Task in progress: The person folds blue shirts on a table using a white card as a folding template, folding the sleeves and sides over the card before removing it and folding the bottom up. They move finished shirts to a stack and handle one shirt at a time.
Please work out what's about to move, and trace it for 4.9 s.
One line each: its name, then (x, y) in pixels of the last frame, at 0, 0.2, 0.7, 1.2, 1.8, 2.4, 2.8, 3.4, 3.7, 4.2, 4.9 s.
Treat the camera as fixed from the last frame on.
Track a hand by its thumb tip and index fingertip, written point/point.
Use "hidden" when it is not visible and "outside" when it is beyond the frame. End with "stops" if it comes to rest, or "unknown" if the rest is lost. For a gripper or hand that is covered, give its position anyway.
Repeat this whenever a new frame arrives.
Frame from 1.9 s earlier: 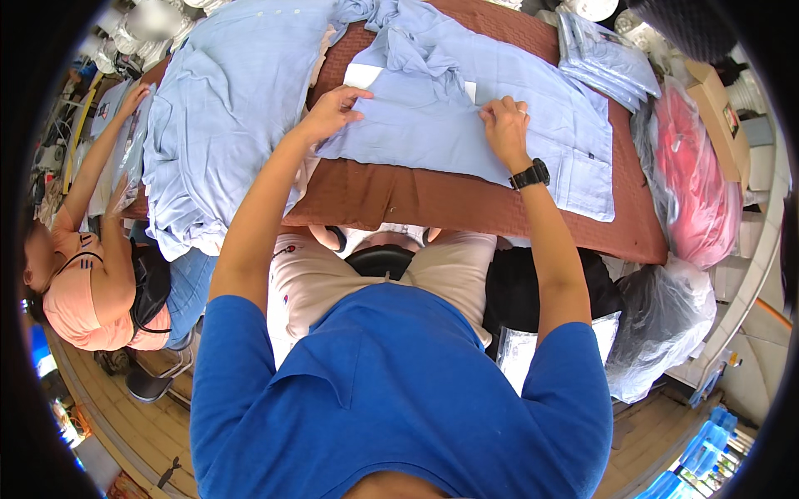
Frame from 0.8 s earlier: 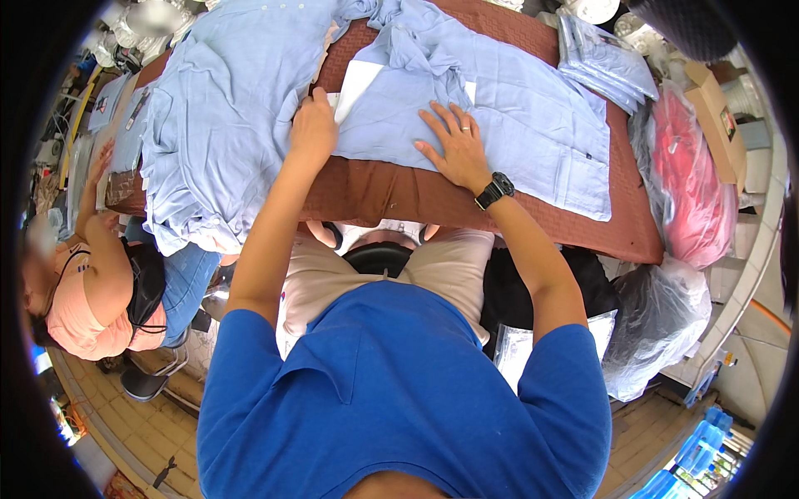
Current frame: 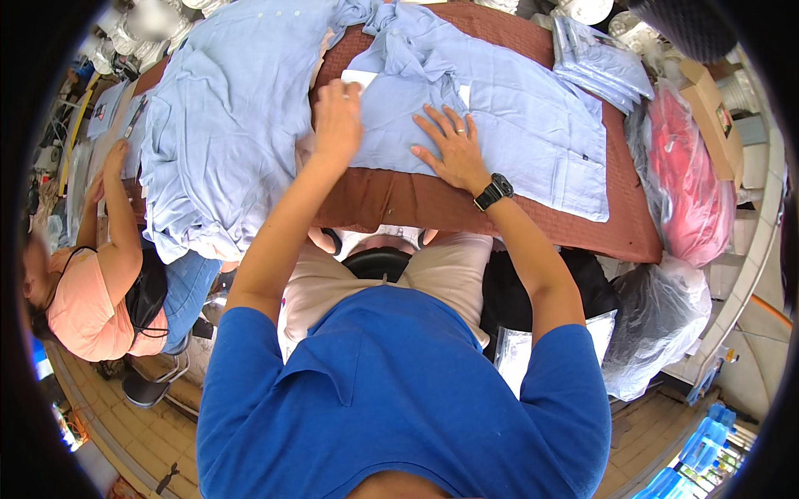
light blue shirt: (464, 115) (460, 112) (462, 109) (465, 115) (469, 117) (468, 117) (463, 112) (453, 105) (450, 106) (463, 131) (468, 136)
left hand: (358, 109)/(362, 95) (401, 127)/(408, 113) (411, 131)/(417, 110) (406, 129)/(415, 109) (377, 127)/(394, 103) (395, 124)/(398, 115) (431, 123)/(422, 91) (421, 118)/(425, 98) (421, 115)/(426, 96) (380, 100)/(367, 85) (371, 101)/(368, 91)
right hand: (417, 150)/(420, 119) (419, 144)/(423, 117) (379, 50)/(406, 22) (553, 102)/(540, 83) (544, 175)/(531, 164) (439, 124)/(445, 93) (438, 129)/(442, 105) (407, 24)/(435, 14) (411, 16)/(425, 9) (440, 145)/(426, 129) (599, 127)/(597, 124)

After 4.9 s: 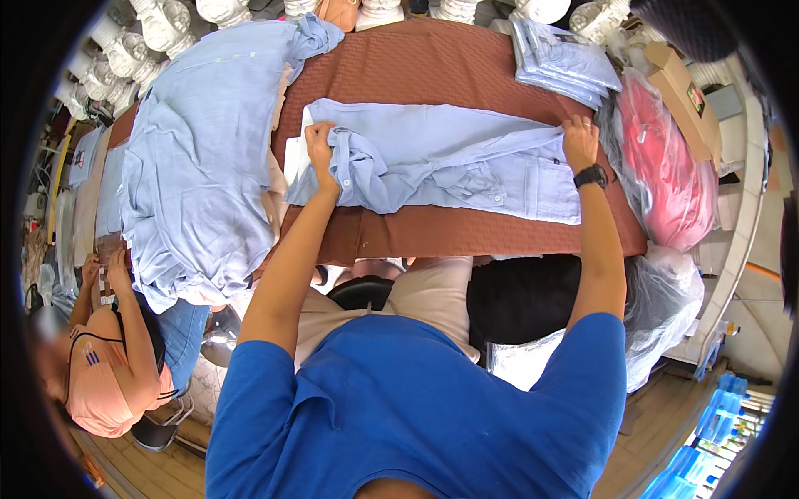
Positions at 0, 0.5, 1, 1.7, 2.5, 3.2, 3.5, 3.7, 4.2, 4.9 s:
left hand: (338, 134)/(334, 123) (336, 132)/(332, 123) (334, 134)/(331, 126) (335, 136)/(332, 126) (335, 133)/(332, 127) (338, 133)/(332, 126) (338, 135)/(333, 127) (339, 132)/(334, 125) (340, 147)/(346, 138) (333, 149)/(342, 139)
right hand: (570, 129)/(568, 126) (582, 161)/(585, 159) (581, 131)/(586, 137) (576, 176)/(583, 182) (568, 166)/(580, 157) (530, 143)/(549, 129) (423, 180)/(437, 138) (371, 194)/(368, 167) (373, 212)/(375, 193) (438, 77)/(442, 84)

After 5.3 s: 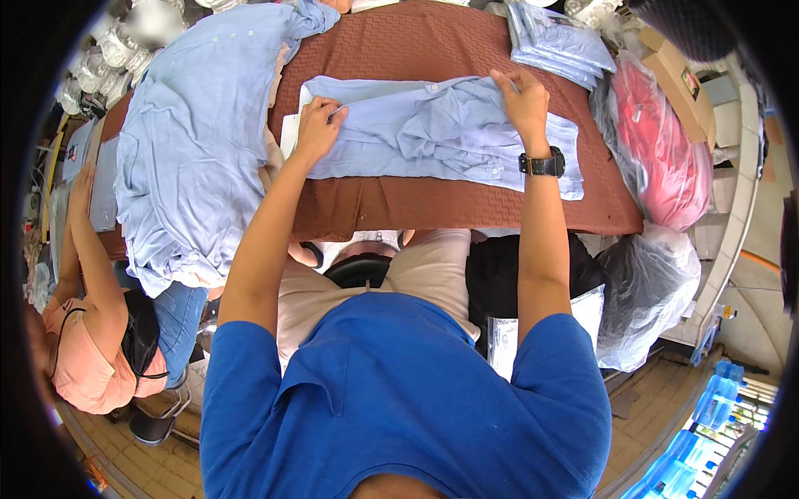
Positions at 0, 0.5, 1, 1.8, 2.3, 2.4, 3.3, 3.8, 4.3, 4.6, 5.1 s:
left hand: (348, 110)/(342, 107) (352, 107)/(342, 106) (355, 110)/(340, 106) (328, 81)/(328, 80) (306, 83)/(314, 67) (310, 94)/(326, 74) (314, 82)/(313, 82) (313, 88)/(312, 82) (311, 88)/(310, 78) (307, 88)/(309, 83) (428, 101)/(426, 76)
right hand: (494, 73)/(505, 82) (506, 84)/(509, 76) (439, 122)/(449, 97) (365, 134)/(377, 101) (362, 137)/(377, 99) (362, 137)/(376, 99) (339, 77)/(345, 72) (336, 107)/(345, 101) (365, 104)/(373, 87) (360, 143)/(367, 117) (461, 90)/(463, 74)

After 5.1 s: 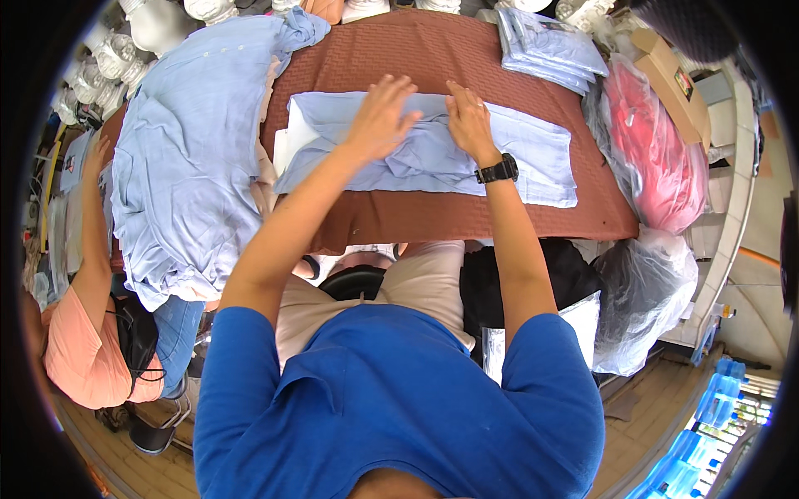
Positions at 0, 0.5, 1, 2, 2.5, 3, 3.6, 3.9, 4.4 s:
light blue shirt: (427, 143) (427, 143) (433, 146) (419, 143) (409, 143) (408, 143) (361, 134) (353, 140) (351, 134)
right hand: (447, 99)/(448, 82) (477, 120)/(485, 104) (555, 161)/(572, 165) (510, 130)/(514, 112) (510, 151)/(525, 148) (507, 125)/(511, 121) (335, 99)/(347, 89) (309, 143)/(314, 133) (399, 129)/(412, 109)

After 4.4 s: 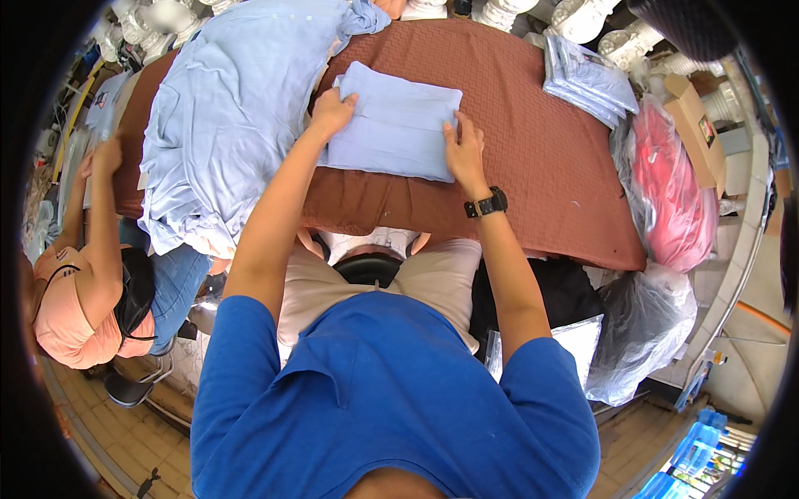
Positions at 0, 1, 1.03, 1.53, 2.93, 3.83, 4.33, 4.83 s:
light blue shirt: (393, 125) (395, 130) (402, 128) (397, 115) (436, 122) stops
left hand: (357, 98)/(341, 98) (342, 156)/(305, 132) (343, 156)/(307, 129) (342, 130)/(328, 117) (441, 119)/(450, 96) (410, 62)/(402, 65) (424, 63)/(423, 55) (420, 78)/(416, 64)
right hand: (443, 128)/(457, 112) (378, 89)/(387, 69) (373, 85)/(382, 65) (385, 56)/(392, 44) (475, 127)/(496, 117) (467, 108)/(486, 93) (462, 110)/(483, 94) (503, 102)/(506, 101)

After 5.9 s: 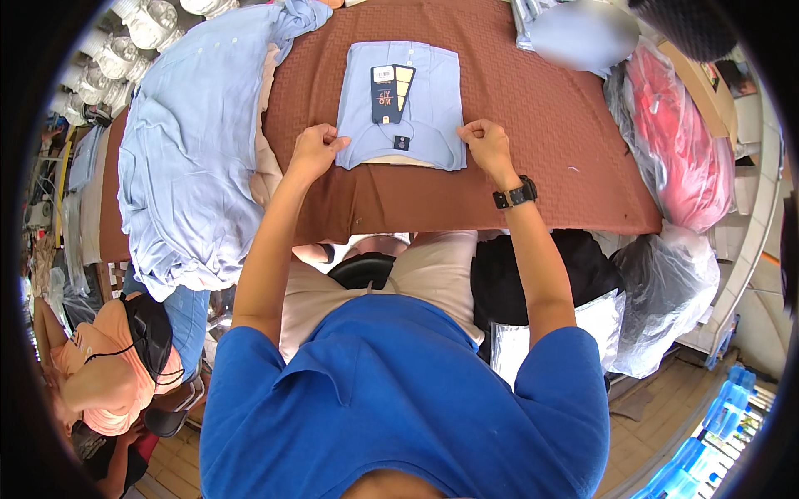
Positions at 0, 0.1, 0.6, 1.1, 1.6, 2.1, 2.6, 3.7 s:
clear plastic bag: hidden hidden hidden (641, 277) (642, 278) (637, 279) (636, 277) (546, 145)
left hand: (348, 141)/(337, 136) (350, 150)/(336, 134) (369, 163)/(364, 124) (400, 162)/(397, 149) (423, 163)/(427, 120) (428, 158)/(440, 132) (433, 156)/(440, 125) (347, 136)/(331, 118)
right hand: (458, 129)/(468, 132) (460, 135)/(472, 134) (445, 160)/(462, 137) (580, 212)/(603, 198) (639, 282)/(656, 291) (651, 308)/(665, 317) (652, 296)/(659, 302) (498, 129)/(505, 115)

